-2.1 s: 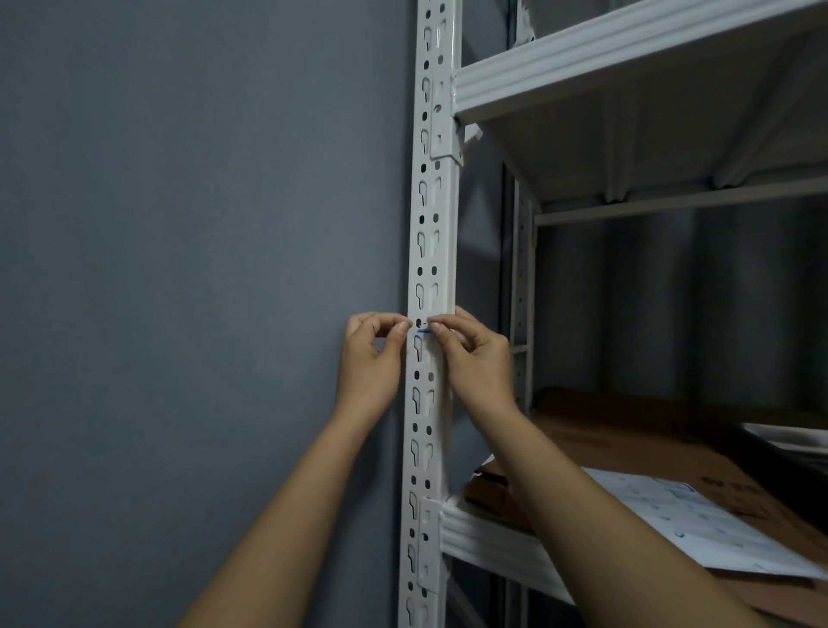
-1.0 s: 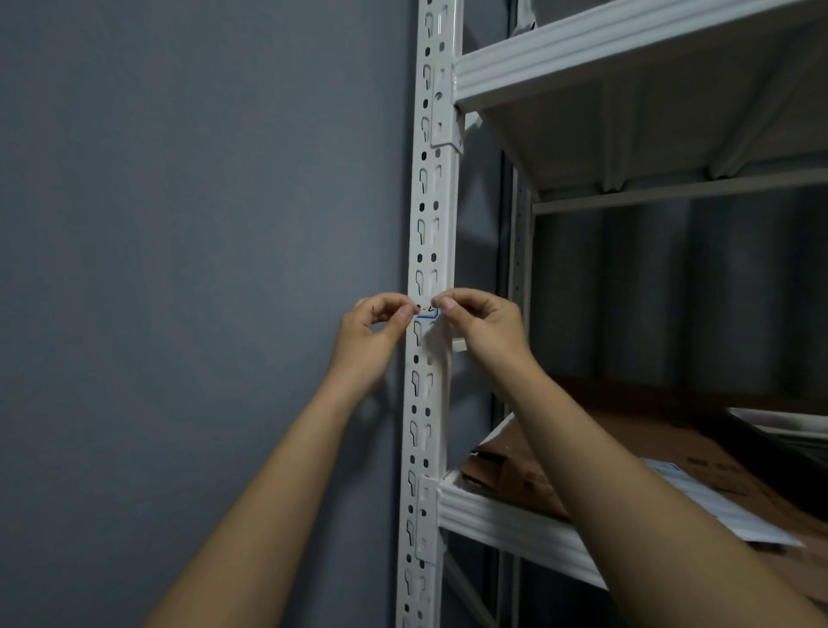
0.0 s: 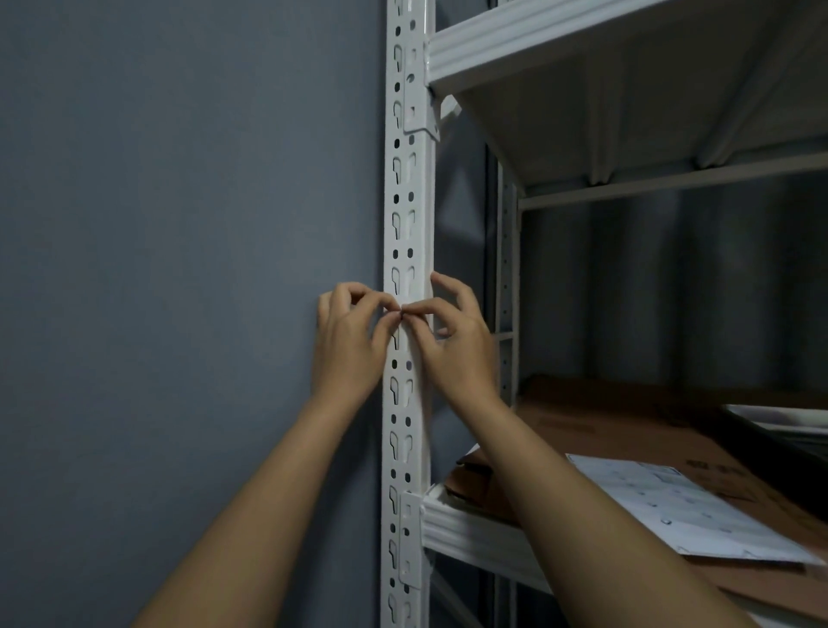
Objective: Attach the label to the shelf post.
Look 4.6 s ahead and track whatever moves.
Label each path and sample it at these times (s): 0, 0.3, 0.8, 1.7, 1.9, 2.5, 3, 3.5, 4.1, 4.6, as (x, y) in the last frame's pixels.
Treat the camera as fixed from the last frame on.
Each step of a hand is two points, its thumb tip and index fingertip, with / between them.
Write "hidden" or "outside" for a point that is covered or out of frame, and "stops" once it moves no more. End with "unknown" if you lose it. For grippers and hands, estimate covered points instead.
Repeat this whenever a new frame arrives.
left hand: (395, 311)/(394, 309) (393, 313)/(393, 312) (395, 313)/(392, 311) (396, 313)/(392, 310) (395, 316)/(396, 314) (392, 317)/(391, 317) (391, 318)/(390, 316) (387, 323)/(383, 325) (399, 326)/(393, 331) (399, 312)/(400, 308)

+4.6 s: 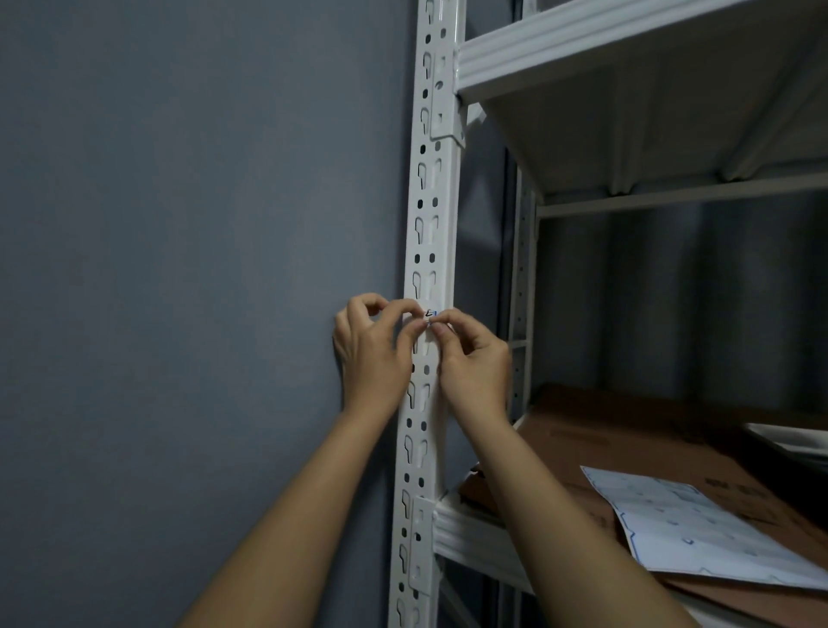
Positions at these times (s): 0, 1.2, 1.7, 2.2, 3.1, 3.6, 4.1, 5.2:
left hand: (419, 316)/(419, 312) (415, 319)/(412, 315) (416, 322)/(410, 313) (416, 320)/(410, 313) (415, 315)/(421, 313) (410, 312)/(401, 294) (393, 341)/(404, 302) (416, 317)/(417, 314)
right hand: (434, 326)/(427, 326) (432, 325)/(426, 321) (433, 326)/(425, 322) (434, 326)/(428, 322) (439, 319)/(437, 307) (419, 326)/(422, 314) (418, 351)/(409, 346) (439, 306)/(436, 308)

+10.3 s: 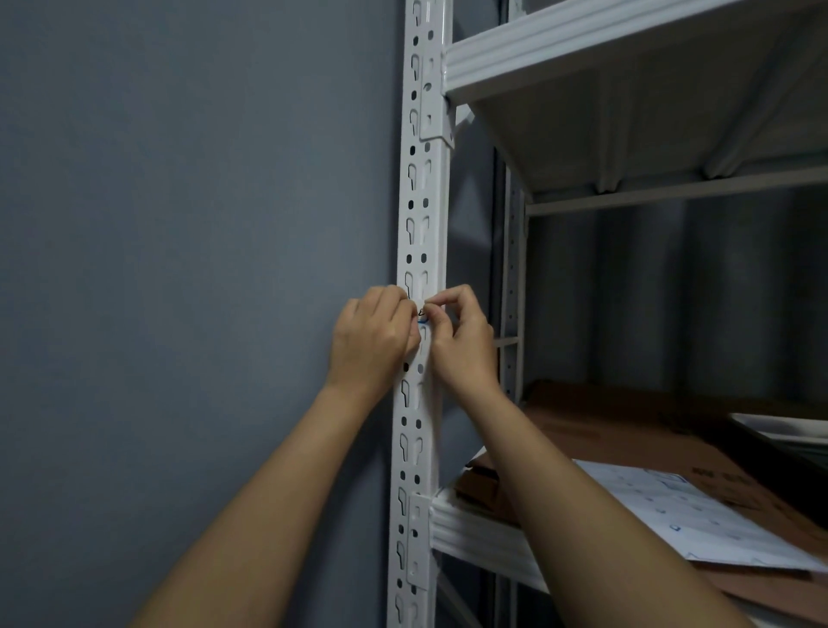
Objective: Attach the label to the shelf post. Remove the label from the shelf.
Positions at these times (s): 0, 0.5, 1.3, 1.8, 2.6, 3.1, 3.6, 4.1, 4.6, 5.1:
tiny white paper scrap: hidden hidden hidden hidden (405, 316) (678, 344) hidden hidden hidden hidden
left hand: (403, 306)/(400, 313) (363, 305)/(363, 303) (385, 308)/(388, 310) (359, 315)/(370, 307) (392, 324)/(413, 312) (623, 334)/(658, 333) outside outside outside outside
right hand: (432, 304)/(429, 307) (429, 306)/(428, 307) (430, 307)/(428, 308) (417, 313)/(414, 308) (414, 323)/(409, 304) (694, 345)/(670, 333) outside outside outside outside

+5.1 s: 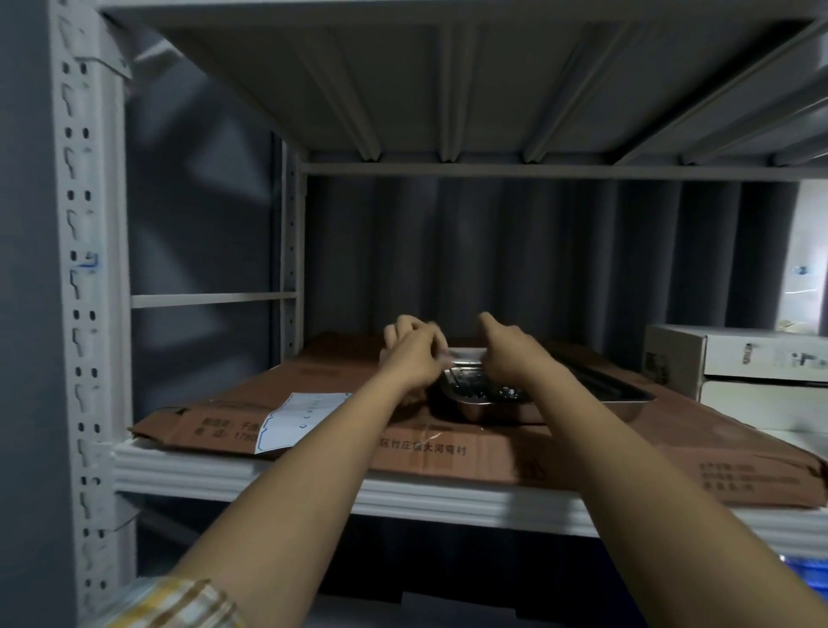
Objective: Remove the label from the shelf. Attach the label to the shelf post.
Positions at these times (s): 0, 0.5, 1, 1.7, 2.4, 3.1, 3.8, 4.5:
left hand: (454, 352)/(447, 347) (317, 298)/(331, 296) (86, 258)/(55, 268) (4, 265)/(11, 260) (251, 299)/(263, 302) (397, 332)/(405, 337) (126, 276)/(140, 268) (60, 252)/(51, 229)
right hand: (480, 353)/(475, 332) (365, 309)/(356, 303) (128, 266)/(147, 269) (30, 263)/(22, 260) (330, 301)/(326, 307) (466, 364)/(479, 366) (233, 254)/(216, 296) (98, 252)/(87, 234)

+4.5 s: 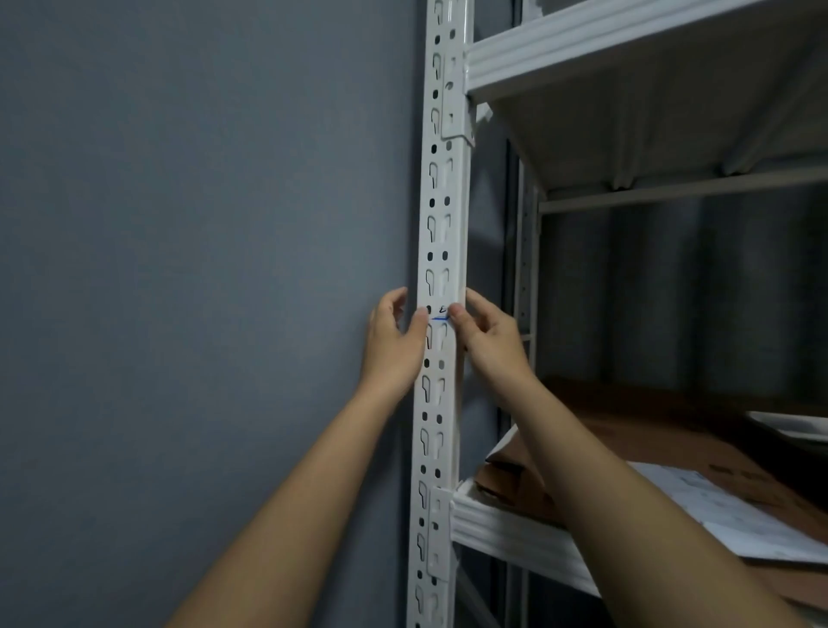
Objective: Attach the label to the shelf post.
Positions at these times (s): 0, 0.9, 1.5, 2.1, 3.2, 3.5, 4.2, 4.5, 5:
left hand: (421, 307)/(409, 286) (439, 310)/(436, 297) (439, 308)/(436, 300) (444, 310)/(441, 303) (436, 318)/(437, 298) (434, 319)/(435, 295) (432, 325)/(433, 295) (437, 328)/(411, 286) (432, 322)/(429, 317)

